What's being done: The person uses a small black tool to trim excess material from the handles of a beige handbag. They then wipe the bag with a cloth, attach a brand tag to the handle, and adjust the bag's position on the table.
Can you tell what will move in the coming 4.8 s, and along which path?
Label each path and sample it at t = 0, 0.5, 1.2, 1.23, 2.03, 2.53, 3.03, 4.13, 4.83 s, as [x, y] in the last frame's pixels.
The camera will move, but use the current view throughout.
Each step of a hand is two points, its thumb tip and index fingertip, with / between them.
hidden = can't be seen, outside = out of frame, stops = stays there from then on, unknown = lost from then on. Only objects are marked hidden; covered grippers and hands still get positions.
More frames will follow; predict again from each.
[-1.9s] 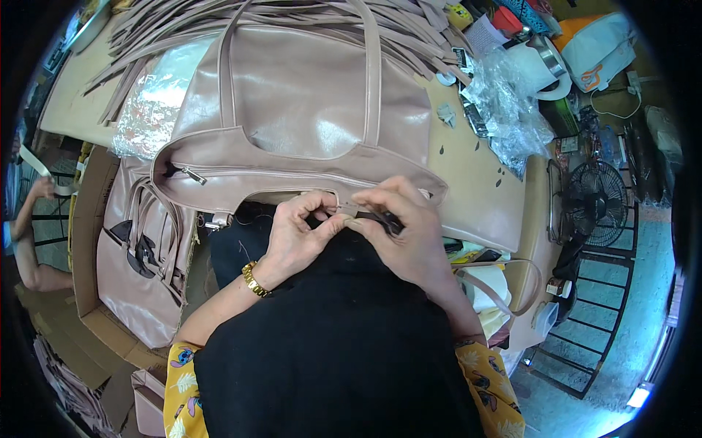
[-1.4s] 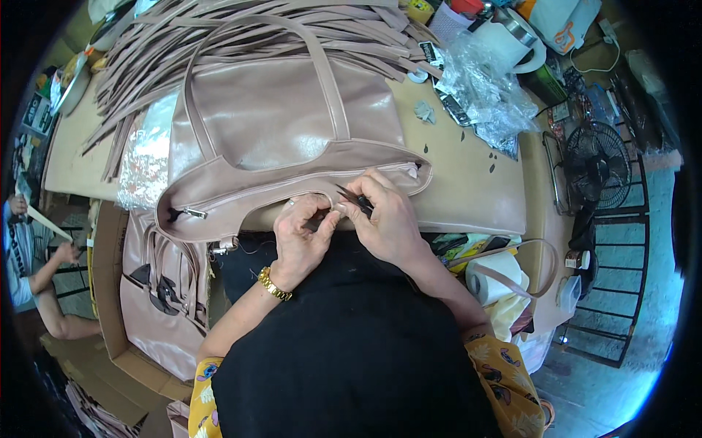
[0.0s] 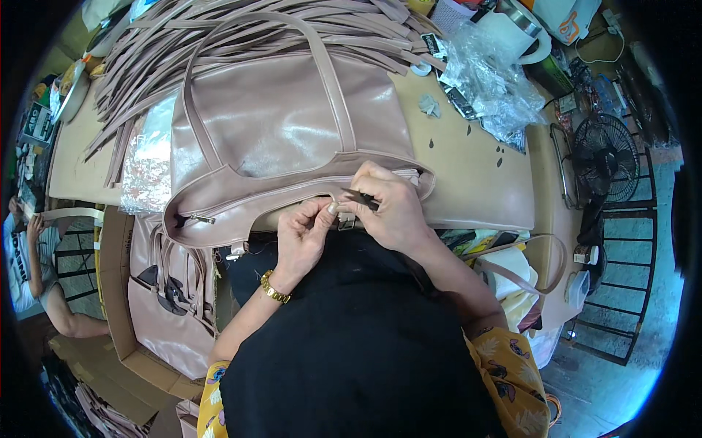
beige leather handbag: [294, 140] [295, 140] [294, 139] [294, 139] [295, 141] [301, 143] [298, 143] [278, 142] [283, 140]
small black thread snips: [361, 199] [363, 186] [361, 199] [358, 201] [380, 203] [381, 222] [370, 225] [412, 221] [319, 232]
left hand: [334, 208]/[339, 203] [339, 211]/[342, 208] [334, 207]/[338, 201] [335, 207]/[338, 201] [337, 220]/[349, 199] [340, 216]/[336, 215] [344, 214]/[338, 213] [233, 256]/[262, 250] [223, 270]/[217, 267]
right hand: [343, 207]/[353, 196] [347, 198]/[357, 196] [357, 203]/[351, 190] [356, 203]/[349, 191] [379, 214]/[383, 193] [378, 232]/[382, 213] [365, 235]/[377, 222] [395, 223]/[385, 203] [331, 226]/[309, 213]

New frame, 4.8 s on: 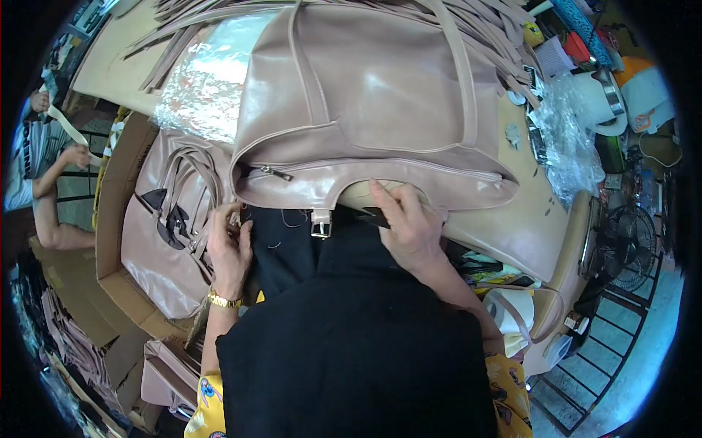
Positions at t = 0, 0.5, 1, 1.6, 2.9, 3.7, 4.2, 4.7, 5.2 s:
beige leather handbag: [371, 107] [380, 109] [388, 71] [371, 66] [385, 98] [393, 118] [388, 98] [384, 130] [393, 145]
small black thread snips: [376, 217] [422, 236] [448, 93] [441, 90] [525, 163] stops
left hand: [247, 220]/[242, 215] [273, 176]/[276, 166] [326, 117]/[324, 96] [383, 271]/[408, 251] [302, 166]/[312, 158] [247, 141]/[241, 116] [241, 151]/[256, 131] [265, 141]/[265, 97] [290, 119]/[288, 82]
right hand: [387, 214]/[374, 194] [423, 232]/[424, 213] [444, 101]/[448, 96] [432, 93]/[443, 96] [452, 187]/[459, 182] [486, 209]/[490, 197] [495, 209]/[496, 199] [488, 176]/[500, 137] [311, 281]/[287, 250]

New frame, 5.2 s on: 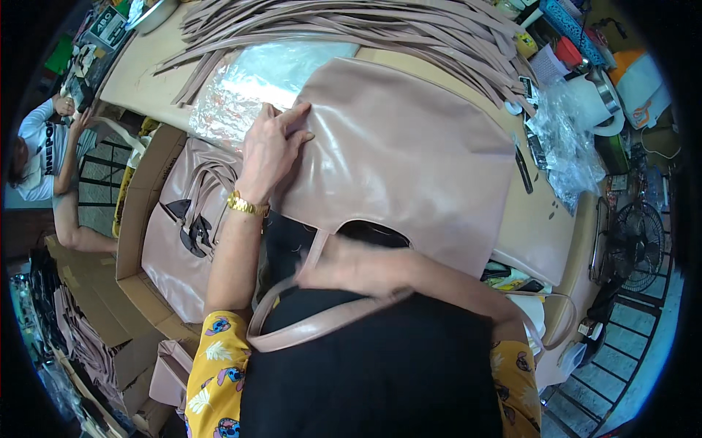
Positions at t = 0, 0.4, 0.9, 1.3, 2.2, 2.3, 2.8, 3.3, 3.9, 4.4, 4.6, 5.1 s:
beige leather handbag: [400, 159] [395, 141] [388, 150] [419, 168] [410, 184] [407, 185] [413, 191] [416, 176] [403, 178] [399, 175] stops
small gray-green cloth: [510, 139] [510, 139] [510, 139] [510, 139] [510, 139] [510, 139] [510, 139] [489, 105] [404, 138] [425, 142] [404, 129] [428, 139]
left hand: [307, 136]/[304, 103] [373, 149]/[378, 108] [275, 136]/[268, 99] [298, 96]/[296, 50] [320, 112]/[316, 114] [317, 114]/[309, 121] [300, 113]/[291, 123] [402, 126]/[401, 106] [396, 135]/[385, 132] stops
right hand: [326, 280]/[305, 252] [413, 129]/[413, 92] [513, 214]/[533, 191] [494, 148]/[502, 125] [509, 150]/[511, 134] [503, 137]/[498, 129] [511, 173]/[514, 164] [487, 103]/[492, 91] [410, 141]/[414, 135] [419, 138]/[421, 136] [408, 129]/[410, 127] [422, 134]/[424, 134]

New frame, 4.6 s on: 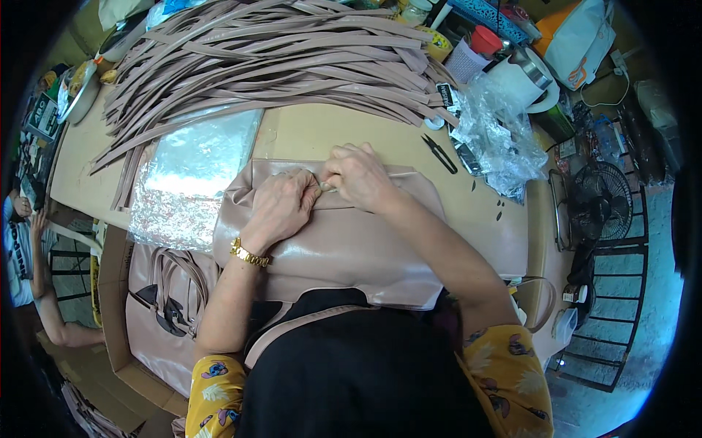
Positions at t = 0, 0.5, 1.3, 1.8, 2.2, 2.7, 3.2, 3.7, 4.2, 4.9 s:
beige leather handbag: [332, 232] [329, 235] [336, 240] [330, 244] [331, 244] [339, 241] [334, 246] [339, 185] [314, 180] [320, 179]
small gray-green cloth: [327, 184] [353, 186] [410, 228] [348, 205] [327, 203] [365, 200] [416, 196] [473, 193] [346, 254] [384, 235]
left hand: [317, 189]/[306, 191] [314, 192]/[304, 192] [311, 211]/[314, 179] [310, 223]/[311, 193] [309, 225]/[312, 192] [304, 225]/[309, 192] [311, 226]/[315, 192] [318, 84]/[318, 62] [346, 273]/[337, 207] [365, 260]/[347, 197]
right hand: [330, 183]/[332, 181] [345, 184]/[348, 182] [402, 218]/[404, 215] [344, 204]/[345, 199] [332, 203]/[333, 199] [319, 199]/[317, 197] [374, 215]/[371, 211] [462, 198]/[466, 192] [347, 251]/[345, 245] [394, 240]/[391, 237]

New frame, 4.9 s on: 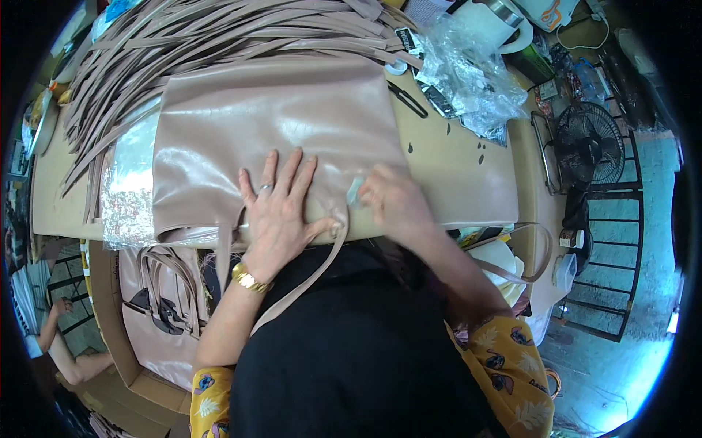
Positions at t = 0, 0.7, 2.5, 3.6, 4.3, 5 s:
beige leather handbag: [280, 142] [282, 129] [264, 137] outside [284, 208] [287, 201]
small gray-green cloth: [356, 192] [312, 175] [239, 225] [416, 154] [348, 171] [308, 107]
left hand: [340, 222]/[311, 157] [344, 219]/[318, 153] [263, 240]/[229, 181] unknown
right hand: [369, 197]/[365, 194] [333, 181]/[332, 178] [254, 220]/[256, 222] [419, 159]/[423, 153] [365, 176]/[360, 171] [320, 106]/[320, 104]

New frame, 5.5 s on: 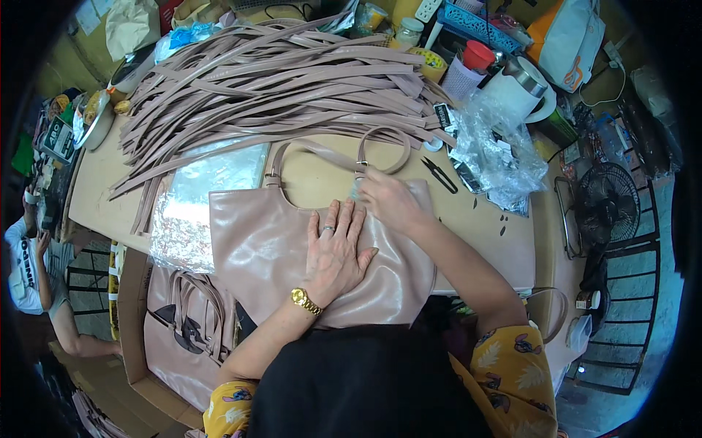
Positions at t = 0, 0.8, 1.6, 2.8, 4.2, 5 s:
beige leather handbag: [324, 257] [325, 256] [325, 254] [325, 252] [340, 256] [335, 250]
small gray-green cloth: [358, 189] [344, 187] [271, 197] hidden [431, 135] [431, 135]
left hand: [373, 249]/[361, 210] [379, 256]/[368, 215] [307, 242]/[278, 208] [302, 238]/[272, 204] [267, 107]/[248, 88] [359, 254]/[356, 215]
right hand: [363, 194]/[360, 191] [352, 189]/[347, 185] [276, 195]/[274, 193] [288, 199]/[289, 193] [483, 54]/[488, 48] [508, 157]/[506, 150]

